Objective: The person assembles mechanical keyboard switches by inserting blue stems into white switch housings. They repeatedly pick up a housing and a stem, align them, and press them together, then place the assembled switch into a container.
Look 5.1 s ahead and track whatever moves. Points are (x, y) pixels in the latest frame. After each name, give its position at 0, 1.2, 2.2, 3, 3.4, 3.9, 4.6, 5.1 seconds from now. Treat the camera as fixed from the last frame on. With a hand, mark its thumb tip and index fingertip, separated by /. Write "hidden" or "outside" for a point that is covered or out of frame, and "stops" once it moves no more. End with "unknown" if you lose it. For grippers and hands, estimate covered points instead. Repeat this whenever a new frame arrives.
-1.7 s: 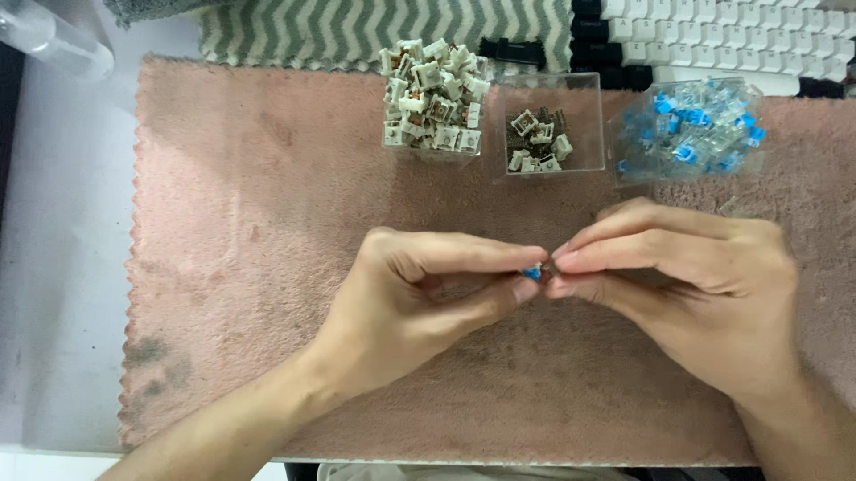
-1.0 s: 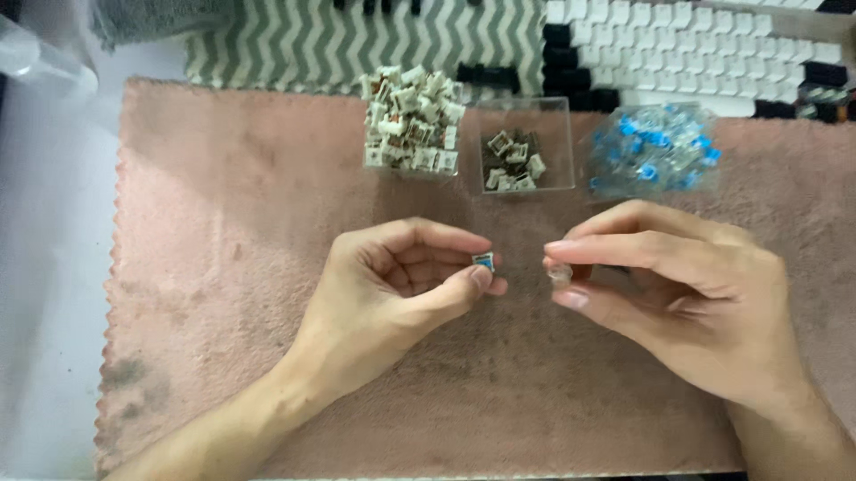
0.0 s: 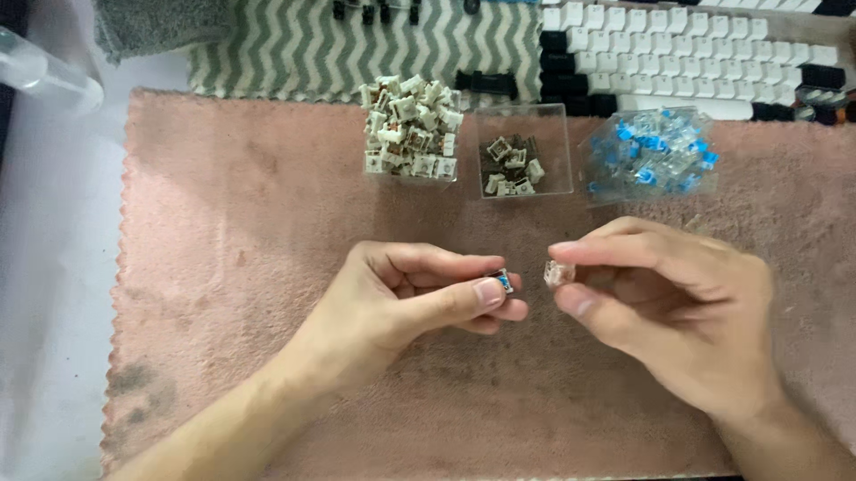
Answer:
white switch housing with blue stem: (500, 282) (511, 300) (494, 294) (510, 300) (499, 283) (505, 289) (502, 289) (506, 296)
clear switch top cover: (559, 274) (517, 298) (498, 293) (510, 298) (500, 284) (506, 292) stops
left hand: (491, 295)/(508, 274) (498, 314)/(521, 286) (499, 324)/(509, 280) (501, 317)/(509, 283) (494, 314)/(504, 271) (489, 320)/(501, 269) (499, 313)/(505, 271) (502, 322)/(505, 279)
right hand: (560, 296)/(558, 261) (531, 309)/(512, 279) (525, 312)/(503, 287) (524, 319)/(529, 294) (520, 299)/(509, 278) (521, 305)/(518, 277) (520, 302)/(517, 285) (528, 302)/(524, 285)

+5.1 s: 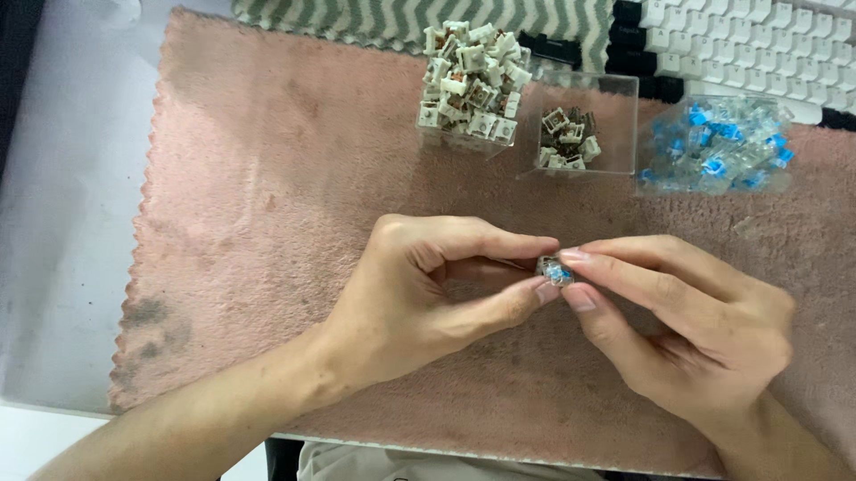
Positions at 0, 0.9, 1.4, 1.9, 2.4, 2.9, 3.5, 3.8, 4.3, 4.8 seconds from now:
left hand: (550, 297)/(558, 253) (555, 292)/(560, 271) (555, 293)/(561, 269) (542, 290)/(554, 249) (547, 304)/(561, 255) (547, 295)/(556, 263) (536, 293)/(544, 259) (526, 291)/(541, 264) (534, 286)/(540, 259) (539, 288)/(545, 260)
right hand: (573, 281)/(572, 263) (563, 284)/(584, 264) (567, 282)/(580, 263) (565, 286)/(558, 260) (564, 293)/(568, 266) (571, 290)/(578, 267) (557, 284)/(558, 263) (552, 287)/(553, 269) (552, 283)/(555, 261) (557, 280)/(566, 268)

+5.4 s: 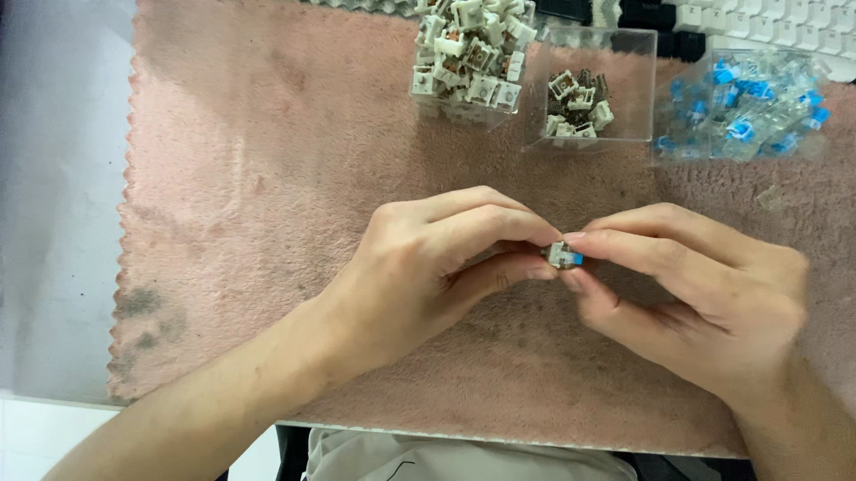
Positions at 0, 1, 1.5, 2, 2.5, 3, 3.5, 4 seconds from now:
white switch housing with blue stem: (563, 255) (565, 261) (562, 271) (559, 257) (566, 240) (569, 242) (586, 292) (631, 406)
clear switch top cover: (570, 257) (570, 265) (565, 274) (564, 259) (571, 241) (575, 243) (589, 286) (636, 400)
left hand: (551, 270)/(552, 241) (550, 279)/(567, 249) (536, 271)/(569, 252) (547, 277)/(562, 245) (558, 266)/(571, 228) (554, 247)/(565, 245) (572, 334)/(587, 235) (629, 453)/(620, 370)
right hand: (567, 258)/(569, 240) (575, 274)/(574, 242) (577, 272)/(570, 261) (578, 261)/(572, 252) (576, 256)/(577, 233) (584, 254)/(566, 231) (641, 318)/(688, 256) (636, 440)/(648, 403)

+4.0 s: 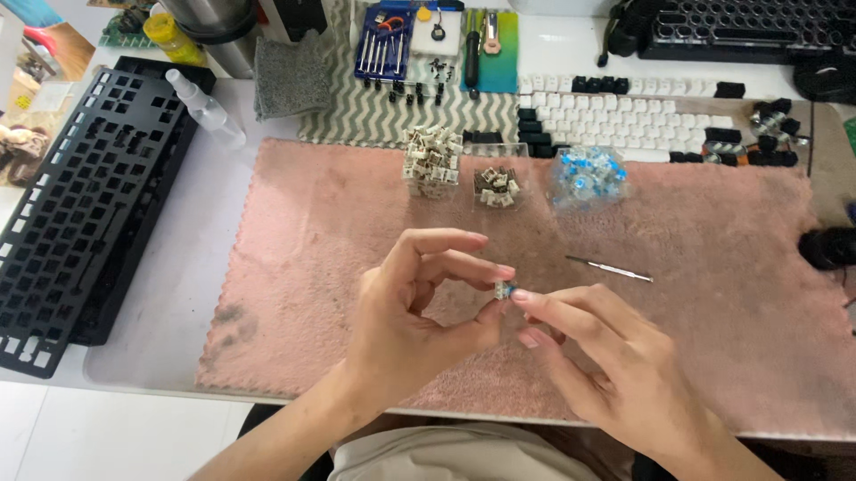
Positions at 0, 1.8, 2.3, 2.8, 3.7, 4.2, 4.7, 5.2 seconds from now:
white switch housing with blue stem: (504, 290) (679, 219) (651, 204) stops
left hand: (504, 310)/(478, 249) (449, 275)/(458, 271) unknown
right hand: (533, 341)/(521, 299) (675, 234)/(680, 211) (678, 206)/(666, 185) (614, 253)/(617, 239) (628, 169)/(615, 156) (628, 171)/(625, 165) (621, 172)/(618, 171) (618, 177)/(606, 169)

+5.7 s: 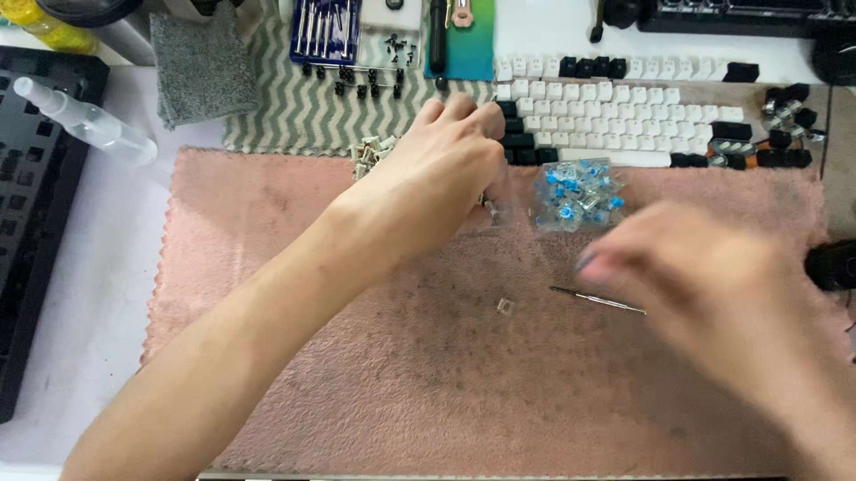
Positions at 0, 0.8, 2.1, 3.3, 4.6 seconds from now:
white switch bottom housing: hidden (408, 241) (449, 330) (462, 346) (457, 332)
blue switch stem: (584, 265) (525, 328) hidden hidden (525, 335)
small metal spring: hidden hidden (482, 330) hidden (459, 333)
left hand: (485, 223)/(498, 212) (398, 260)/(395, 259) (454, 354)/(459, 324) (466, 368)/(457, 344) (455, 358)/(461, 322)
right hand: (591, 275)/(595, 258) (517, 186)/(511, 209) (503, 343)/(482, 327) (496, 368)/(474, 339) (528, 345)/(530, 335)

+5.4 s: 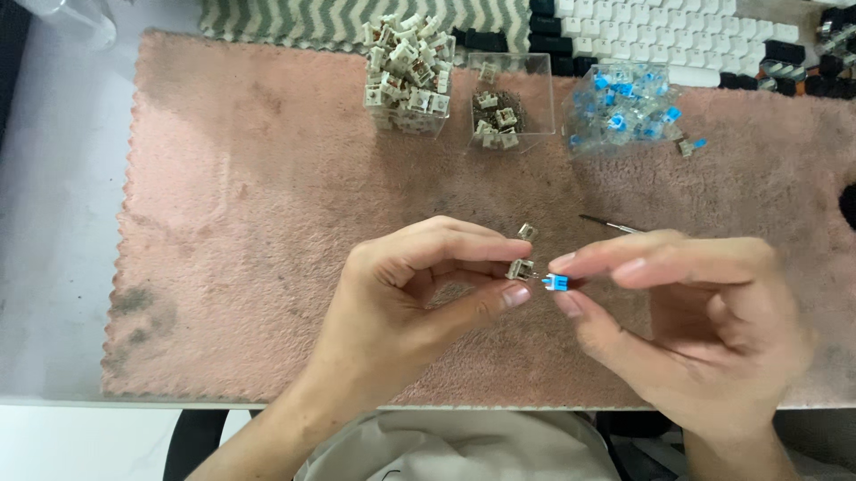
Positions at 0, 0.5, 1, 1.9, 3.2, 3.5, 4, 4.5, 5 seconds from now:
white switch bottom housing: (520, 270) (523, 277) (521, 284) (520, 285) (525, 285) (532, 285) (541, 276) (524, 267) (450, 227)
blue switch stem: (556, 282) (542, 281) (541, 284) (534, 285) (543, 283) (550, 283) (549, 275) hidden hidden
left hand: (523, 300)/(528, 255) (529, 302)/(531, 257) (529, 311)/(517, 272) (522, 301)/(514, 260) (530, 307)/(520, 267) (537, 307)/(531, 262) (544, 303)/(540, 268) (513, 280)/(519, 254) (443, 239)/(449, 219)
right hand: (566, 308)/(629, 276) (559, 308)/(619, 273) (555, 309)/(623, 274) (547, 303)/(565, 267) (555, 289)/(558, 277) (558, 287)/(565, 274) (565, 295)/(554, 272) (551, 286)/(536, 252) (528, 247)/(524, 222)

